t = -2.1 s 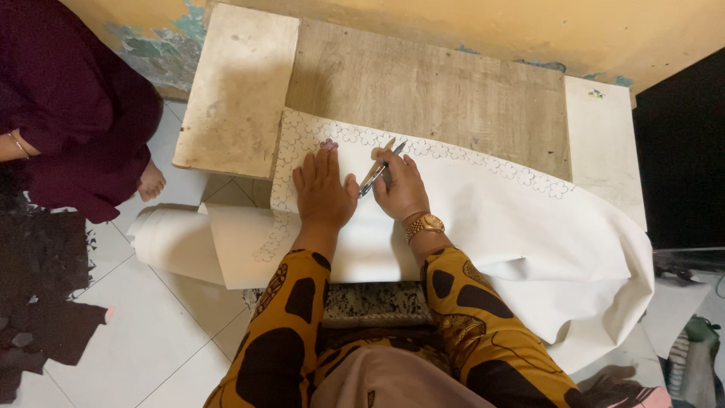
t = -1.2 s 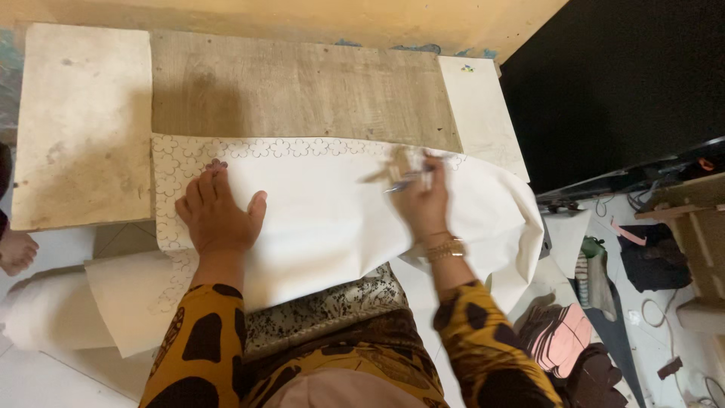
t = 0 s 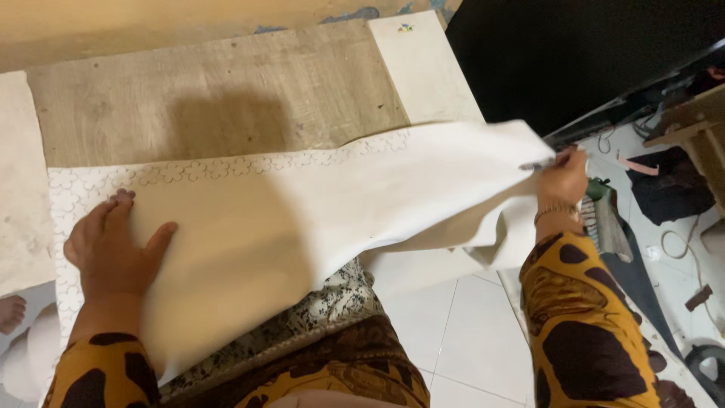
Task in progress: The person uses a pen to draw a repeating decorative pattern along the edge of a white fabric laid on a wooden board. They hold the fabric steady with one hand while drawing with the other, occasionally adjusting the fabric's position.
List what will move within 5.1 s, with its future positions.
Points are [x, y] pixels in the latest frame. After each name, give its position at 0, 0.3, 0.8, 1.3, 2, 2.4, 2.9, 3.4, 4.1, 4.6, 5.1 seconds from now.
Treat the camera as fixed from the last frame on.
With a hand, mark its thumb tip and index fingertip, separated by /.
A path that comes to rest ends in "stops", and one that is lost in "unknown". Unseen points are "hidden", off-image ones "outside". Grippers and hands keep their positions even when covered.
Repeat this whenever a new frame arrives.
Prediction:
white fabric with flower outlines: [300, 227] [291, 199] [285, 202] [283, 206] [296, 197] [290, 214] [313, 204] stops
pen: [548, 163] [524, 107] [458, 141] [458, 141] [468, 105] [374, 156] [381, 140] stops
small purple flower template: [122, 197] [94, 204] [97, 203] [97, 197] [122, 199] [123, 198] [132, 191] stops
left hand: [171, 230]/[128, 202] [152, 231]/[102, 209] [151, 231]/[101, 210] [148, 226]/[101, 196] [202, 239]/[129, 202] [199, 238]/[128, 199] [193, 205]/[133, 191] stops
right hand: [559, 159]/[562, 154] [527, 100]/[531, 100] [442, 135]/[468, 134] [449, 154]/[464, 135] [458, 103]/[477, 94] [347, 157]/[389, 138] [355, 146]/[395, 124] [355, 144]/[388, 130] stops

